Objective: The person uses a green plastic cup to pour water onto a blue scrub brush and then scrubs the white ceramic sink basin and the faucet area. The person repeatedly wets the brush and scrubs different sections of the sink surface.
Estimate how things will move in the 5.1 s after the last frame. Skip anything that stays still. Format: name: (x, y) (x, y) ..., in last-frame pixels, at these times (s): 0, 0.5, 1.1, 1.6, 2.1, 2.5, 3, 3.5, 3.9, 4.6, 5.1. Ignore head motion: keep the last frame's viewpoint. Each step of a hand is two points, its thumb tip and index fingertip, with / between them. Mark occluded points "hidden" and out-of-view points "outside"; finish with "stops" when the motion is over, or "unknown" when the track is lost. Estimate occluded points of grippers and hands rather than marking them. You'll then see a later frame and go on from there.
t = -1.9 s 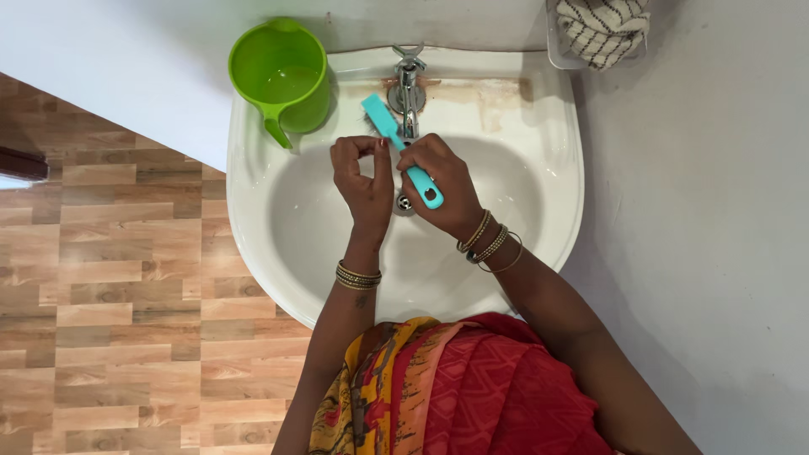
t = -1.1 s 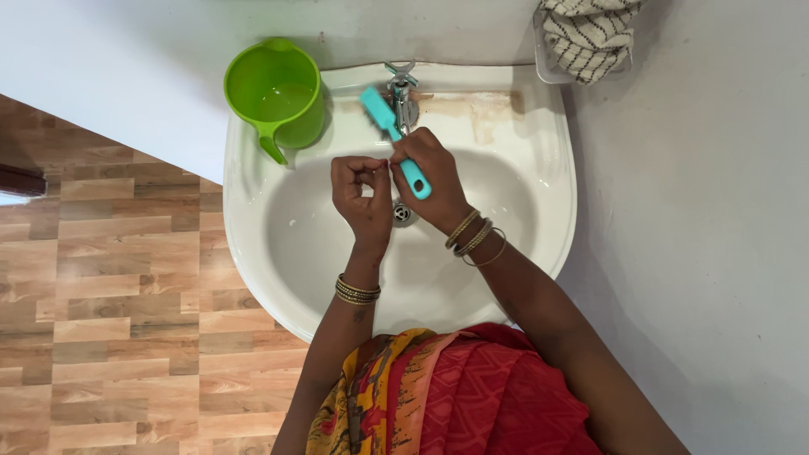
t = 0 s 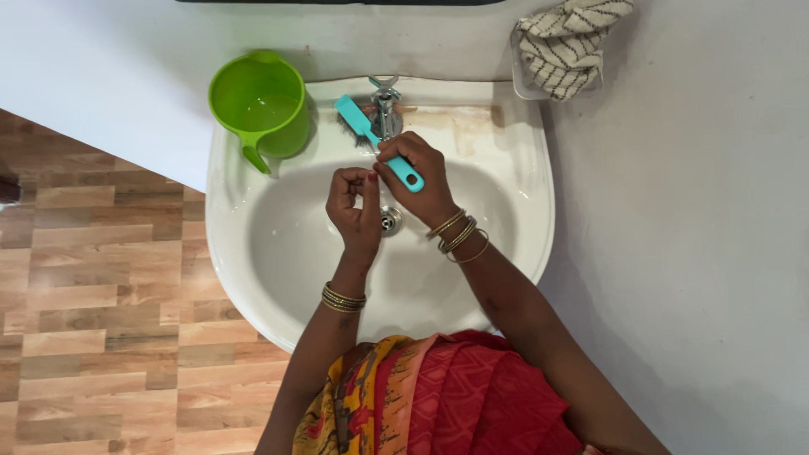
green plastic mug: (260, 104) (260, 104) (260, 104) (260, 104) (258, 106) (239, 100) (244, 110) (231, 100) stops
turquoise scrub brush: (379, 144) (377, 147) (380, 146) (380, 149) (384, 144) (342, 131) (326, 138) (315, 135) (312, 143) (342, 148) (360, 153)
left hand: (372, 175)/(371, 178) (376, 175)/(378, 182) (378, 181)/(378, 183) (249, 133)/(252, 150) (238, 142)/(266, 152) (216, 146)/(247, 155) (229, 151)/(257, 158) (214, 147)/(245, 159) (214, 144)/(247, 160) (220, 144)/(252, 159) (222, 142)/(253, 161)
right hand: (378, 167)/(384, 160) (380, 171)/(383, 160) (384, 173)/(385, 161) (386, 177)/(387, 168) (381, 163)/(388, 156) (340, 149)/(344, 137) (325, 161)/(327, 146) (316, 159)/(318, 144) (311, 167)/(314, 153) (342, 170)/(345, 157) (364, 177)/(367, 164)

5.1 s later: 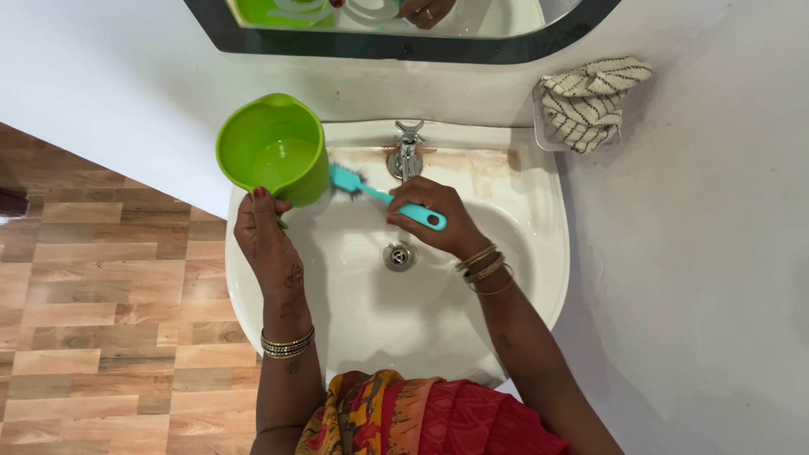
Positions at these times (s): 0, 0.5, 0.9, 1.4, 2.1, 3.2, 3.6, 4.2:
turquoise scrub brush: (387, 198) (389, 191) (376, 213) (381, 190) (358, 218) (347, 184) (352, 179) (336, 201)
right hand: (389, 222)/(392, 210) (392, 216)/(395, 205) (377, 236)/(377, 227) (384, 217)/(384, 208) (361, 245)/(361, 234) (345, 207)/(347, 195) (348, 202)/(351, 191) (333, 225)/(337, 213)

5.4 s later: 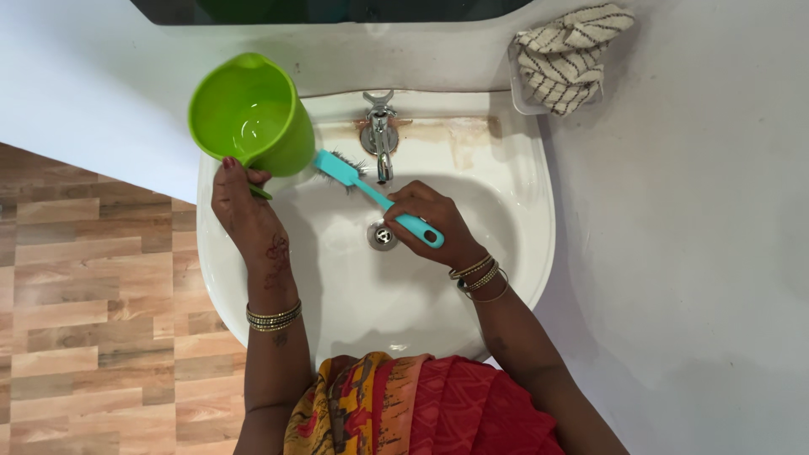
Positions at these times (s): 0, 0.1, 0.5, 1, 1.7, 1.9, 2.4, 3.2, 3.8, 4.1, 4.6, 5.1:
green plastic mug: (250, 116) (230, 114) (225, 113) (241, 122) (249, 126) (241, 130) stops
turquoise scrub brush: (379, 200) (385, 195) (384, 185) (385, 184) (384, 192) (392, 185) (389, 200) (360, 206) (364, 203) (360, 203) (363, 204) (357, 214)
left hand: (225, 164)/(252, 172) (215, 160)/(247, 176) (218, 155)/(247, 172) (230, 160)/(253, 174) (248, 161)/(266, 173) (247, 170)/(241, 178) (367, 194)/(367, 188) (353, 184)/(358, 184) (354, 187)/(362, 191) (350, 187)/(359, 182) (355, 187)/(364, 177) (352, 195)/(372, 180)
right hand: (388, 228)/(388, 218) (393, 224)/(393, 214) (391, 216)/(393, 207) (392, 214)/(394, 203) (384, 231)/(392, 211) (397, 208)/(405, 198) (393, 213)/(397, 197) (367, 212)/(365, 201) (374, 213)/(373, 201) (370, 209)/(369, 199) (375, 208)/(371, 198) (369, 218)/(361, 204)

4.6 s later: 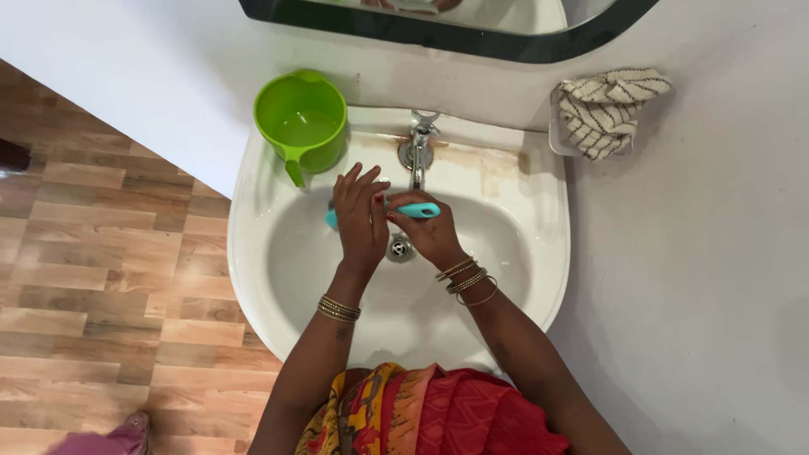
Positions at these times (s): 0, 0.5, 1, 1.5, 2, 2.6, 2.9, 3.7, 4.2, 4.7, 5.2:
turquoise scrub brush: (383, 211) (375, 221) (376, 215) (378, 218) (391, 216) (428, 223) (439, 226) (444, 224) (438, 222) (456, 218) (436, 271)
left hand: (379, 194)/(388, 186) (376, 200)/(395, 189) (371, 199)/(394, 192) (372, 200)/(392, 192) (377, 203)/(391, 193) (391, 206)/(398, 188) (374, 189)/(375, 181) (403, 208)/(398, 179) (408, 208)/(397, 174) stops
right hand: (394, 216)/(391, 206) (385, 226)/(381, 211) (382, 221)/(382, 207) (381, 221)/(382, 210) (391, 226)/(390, 214) (428, 227)/(429, 217) (442, 234)/(444, 223) (449, 236)/(451, 227) (441, 234)/(445, 224) (462, 223)/(466, 213) (433, 256)/(447, 255)

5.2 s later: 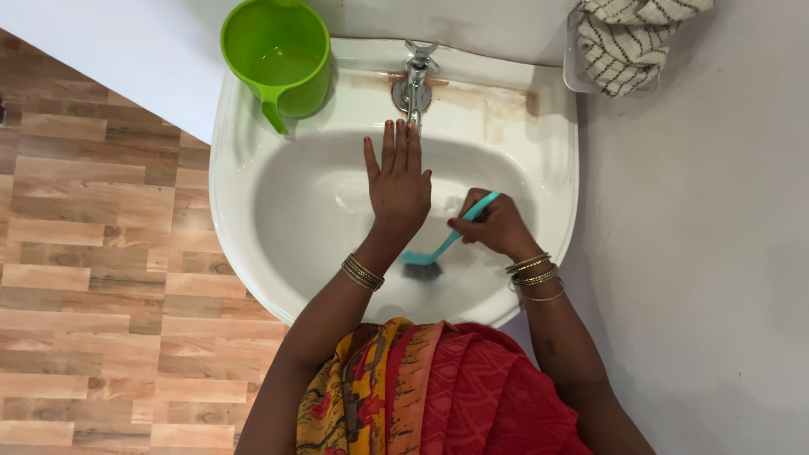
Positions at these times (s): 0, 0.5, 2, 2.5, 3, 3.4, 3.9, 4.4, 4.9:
turquoise scrub brush: (454, 236) (437, 248) (400, 217) (394, 213) (381, 209) (389, 211) (367, 222) (367, 222) (432, 252)
left hand: (428, 174)/(410, 127) (430, 171)/(412, 128) (430, 163)/(420, 126) (418, 169)/(419, 147) (351, 145)/(358, 135) (411, 170)/(417, 161) (409, 166)/(417, 155) (415, 186)/(418, 175) (417, 190)/(419, 182)
right hand: (451, 220)/(466, 220) (436, 238)/(449, 239) (405, 240)/(402, 218) (397, 235)/(399, 214) (386, 226)/(385, 213) (392, 233)/(394, 218) (386, 244)/(384, 235) (386, 238)/(385, 223) (438, 254)/(434, 251)

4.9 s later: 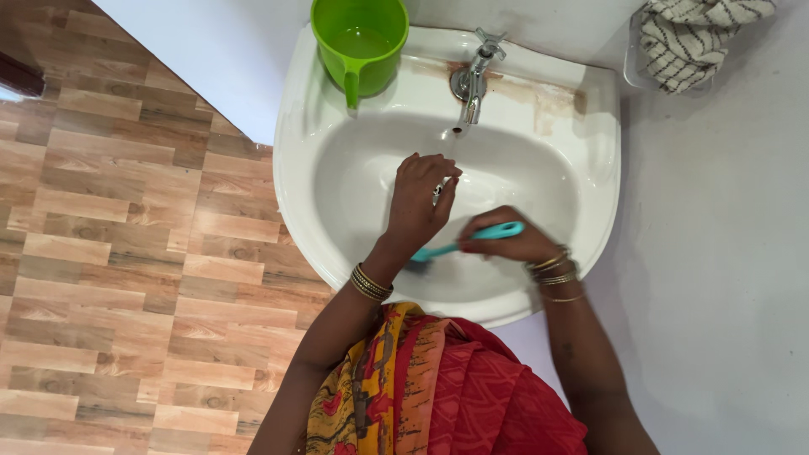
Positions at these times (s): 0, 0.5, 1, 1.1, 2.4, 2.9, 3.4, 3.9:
turquoise scrub brush: (459, 245) (522, 236) (539, 212) (514, 233) (509, 155) (483, 160) (498, 166) (492, 164)
left hand: (452, 182)/(455, 174) (440, 180)/(444, 173) (439, 179)/(443, 173) (439, 181)/(443, 175) (427, 148)/(430, 144) stops
right hand: (465, 247)/(461, 244) (516, 250)/(517, 246) (534, 232)/(540, 219) (517, 254)/(517, 241) (513, 176)/(513, 172) (487, 181)/(485, 178) (497, 185)/(501, 182) (490, 183)/(495, 180)

